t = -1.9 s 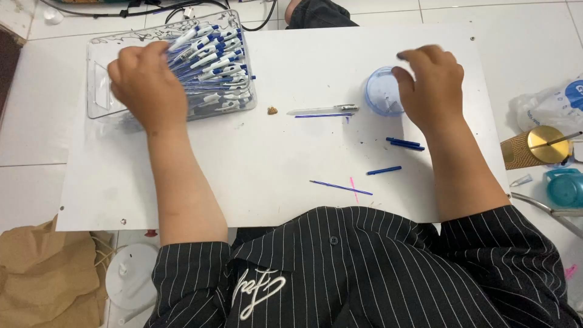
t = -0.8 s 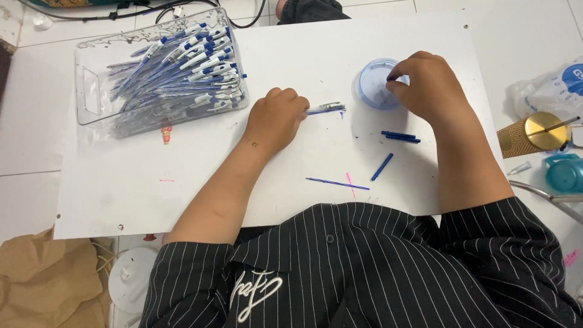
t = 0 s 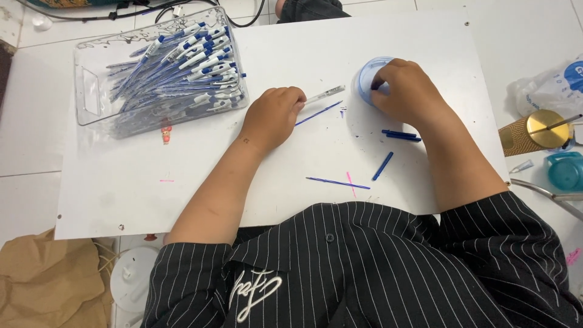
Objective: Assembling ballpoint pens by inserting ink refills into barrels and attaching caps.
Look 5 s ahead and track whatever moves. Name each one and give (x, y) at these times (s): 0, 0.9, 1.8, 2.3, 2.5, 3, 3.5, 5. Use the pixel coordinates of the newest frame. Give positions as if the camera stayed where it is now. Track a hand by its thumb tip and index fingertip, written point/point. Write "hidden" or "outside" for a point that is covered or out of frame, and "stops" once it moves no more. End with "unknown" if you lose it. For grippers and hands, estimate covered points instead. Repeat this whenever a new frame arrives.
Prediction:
clear pen barrel with white clip: (312, 99) (319, 94) (307, 82) (303, 83) (308, 87) (314, 95) (311, 89) (314, 90)
thin blue ink refill: (318, 113) (318, 113) (308, 118) (341, 89) (396, 59) (365, 71) hidden hidden
blue pen plunger cap: (399, 133) (399, 133) (399, 133) (399, 133) (399, 133) (399, 133) (381, 125) (354, 80)
left hand: (298, 103)/(300, 103) (304, 101)/(307, 97) (295, 90)/(297, 87) (292, 88)/(296, 86) (300, 95)/(299, 86) (303, 100)/(304, 95) stops
right hand: (378, 94)/(377, 86) (363, 76)/(365, 65) (330, 125)/(316, 115) (346, 97)/(337, 87) (390, 62)/(397, 52) (362, 81)/(362, 65) (393, 137)/(383, 120) (353, 86)/(349, 75)

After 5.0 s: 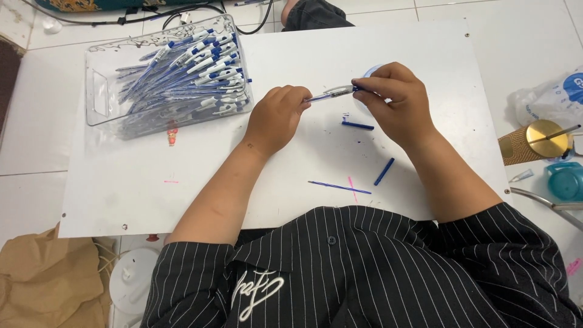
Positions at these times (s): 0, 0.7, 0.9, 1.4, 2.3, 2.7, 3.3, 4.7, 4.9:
thin blue ink refill: (340, 187) (340, 187) (340, 187) (340, 187) (340, 187) (340, 187) (340, 187) (340, 187) (326, 162)
left hand: (306, 103)/(307, 98) (298, 100)/(306, 90) (295, 99)/(303, 90) (300, 100)/(304, 99) (307, 104)/(312, 102) (304, 101)/(309, 97) (305, 99)/(310, 95) (163, 53)/(148, 31) (232, 58)/(226, 39)
right hand: (357, 94)/(353, 83) (380, 83)/(371, 71) (372, 82)/(370, 77) (375, 81)/(367, 84) (358, 84)/(351, 100) (369, 76)/(358, 86) (368, 85)/(360, 84) (330, 196)/(308, 160) (335, 174)/(319, 149)

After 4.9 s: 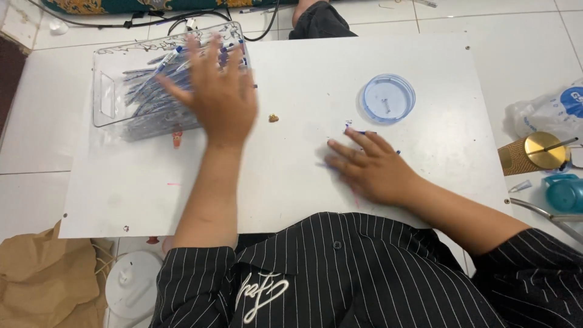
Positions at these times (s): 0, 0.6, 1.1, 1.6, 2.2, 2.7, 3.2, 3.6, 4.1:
thin blue ink refill: (333, 168) (346, 161) (320, 132) (318, 121) (327, 125) stops
blue pen plunger cap: hidden (391, 153) (352, 134) (360, 120) (369, 119) (367, 126) (371, 131) stops
blue pen plunger cap: (362, 132) (367, 146) (351, 132) (358, 119) (367, 118) (364, 128) stops
clear pen barrel with white clip: hidden hidden hidden hidden hidden hidden (192, 68) (297, 82) (328, 112)
blue pen plunger cap: hidden hidden hidden hidden hidden hidden hidden (328, 69) (362, 109)
left hand: (245, 64)/(241, 46) (335, 157)/(336, 154) (306, 128)/(309, 126) (303, 119)/(303, 119) (310, 123)/(314, 121) (298, 114)/(303, 107) (189, 73)/(194, 64) (282, 88)/(297, 81) (322, 118)/(330, 100)
right hand: (340, 180)/(326, 155) (396, 161)/(384, 135) (359, 136)/(361, 130) (371, 125)/(368, 119) (372, 126)/(376, 120) (376, 117)/(379, 113) (396, 101)/(397, 102) (374, 102)/(371, 94) (367, 103)/(358, 108)

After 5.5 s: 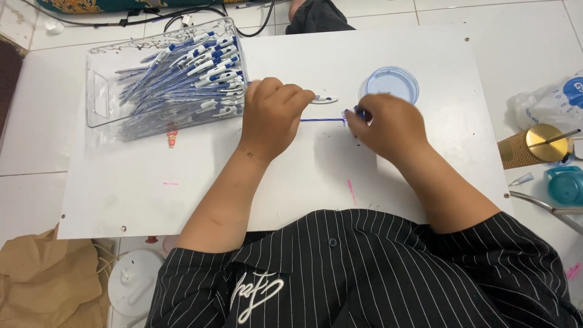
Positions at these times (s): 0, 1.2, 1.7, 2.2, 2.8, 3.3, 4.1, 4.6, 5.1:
clear pen barrel with white clip: (305, 99) (290, 81) (299, 88) (303, 91) (312, 99) stops
blue pen plunger cap: (359, 112) (349, 124) stops
thin blue ink refill: hidden (329, 95) (313, 108) stops
clear pen barrel with white clip: hidden hidden hidden hidden hidden hidden (158, 54) (314, 103) (316, 99)
left hand: (300, 99)/(312, 96) (285, 81)/(293, 76) (294, 90)/(303, 84) (298, 94)/(311, 86) (295, 98)/(315, 85) (165, 62)/(154, 47) (163, 56)/(157, 48) (317, 109)/(316, 93) (316, 104)/(316, 97)
right hand: (356, 117)/(362, 113) (365, 96)/(356, 89) (346, 106)/(339, 86) (365, 84)/(362, 77) (406, 78)/(409, 66) (408, 66)/(406, 60) (402, 65)/(398, 59) (348, 102)/(343, 97) (356, 93)/(350, 93)

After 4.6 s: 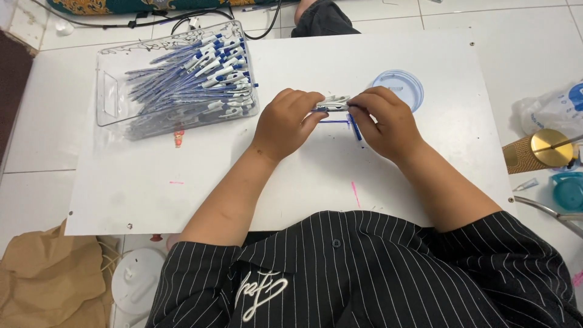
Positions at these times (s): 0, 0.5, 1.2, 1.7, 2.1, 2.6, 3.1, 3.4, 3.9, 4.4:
clear pen barrel with white clip: (321, 107) (323, 103) (321, 102) (305, 96) (315, 101) (295, 91) (298, 89) (312, 97) (324, 108) (330, 159)
blue pen plunger cap: hidden (356, 98) (362, 97) (363, 103) (361, 122) (360, 129) stops
thin blue ink refill: hidden hidden hidden hidden hidden (343, 96) (316, 131) (329, 137) stops
left hand: (323, 112)/(323, 97) (322, 107)/(323, 100) (317, 104)/(320, 97) (304, 99)/(305, 92) (313, 104)/(317, 101) (287, 88)/(294, 90) (293, 87)/(298, 86) (307, 93)/(312, 93) (322, 104)/(330, 109) (326, 165)/(330, 160)
right hand: (355, 106)/(349, 101) (363, 97)/(357, 97) (372, 89)/(368, 95) (379, 104)/(379, 102) (363, 121)/(368, 116) (376, 102)/(369, 95) (351, 125)/(344, 116) (344, 119)/(340, 104) (355, 107)/(343, 112) (402, 88)/(397, 79)

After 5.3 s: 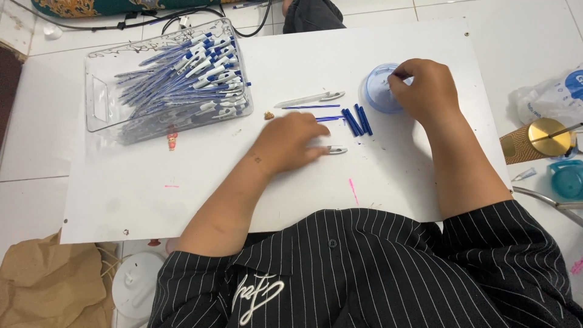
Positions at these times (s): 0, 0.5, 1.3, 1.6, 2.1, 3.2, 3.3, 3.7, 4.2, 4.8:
thin blue ink refill: (326, 120) (308, 122) stops
clear pen barrel with white clip: hidden (171, 73) (317, 105) (313, 105) (316, 107) (284, 110) (286, 108) (303, 104) (283, 85) (299, 90)
blue pen plunger cap: hidden hidden hidden (347, 98) (352, 105) (367, 119) (365, 113) (369, 118) (374, 123) hidden
thin blue ink refill: hidden hidden hidden hidden hidden hidden hidden hidden (331, 94) (320, 130)
left hand: (325, 148)/(327, 134) (186, 72)/(168, 64) (326, 109)/(327, 104) (317, 110)/(320, 95) (311, 112)/(313, 105) (298, 103)/(298, 97) (300, 102)/(300, 95) (307, 100)/(317, 100) (270, 78)/(282, 77) (288, 86)/(296, 83)
right hand: (397, 82)/(397, 76) (402, 72)/(404, 71) (353, 104)/(342, 98) (353, 95)/(344, 96) (354, 96)/(346, 109) (366, 135)/(374, 135) (363, 130)/(369, 128) (339, 108)/(332, 112) (363, 106)/(360, 95) (342, 106)/(337, 94)

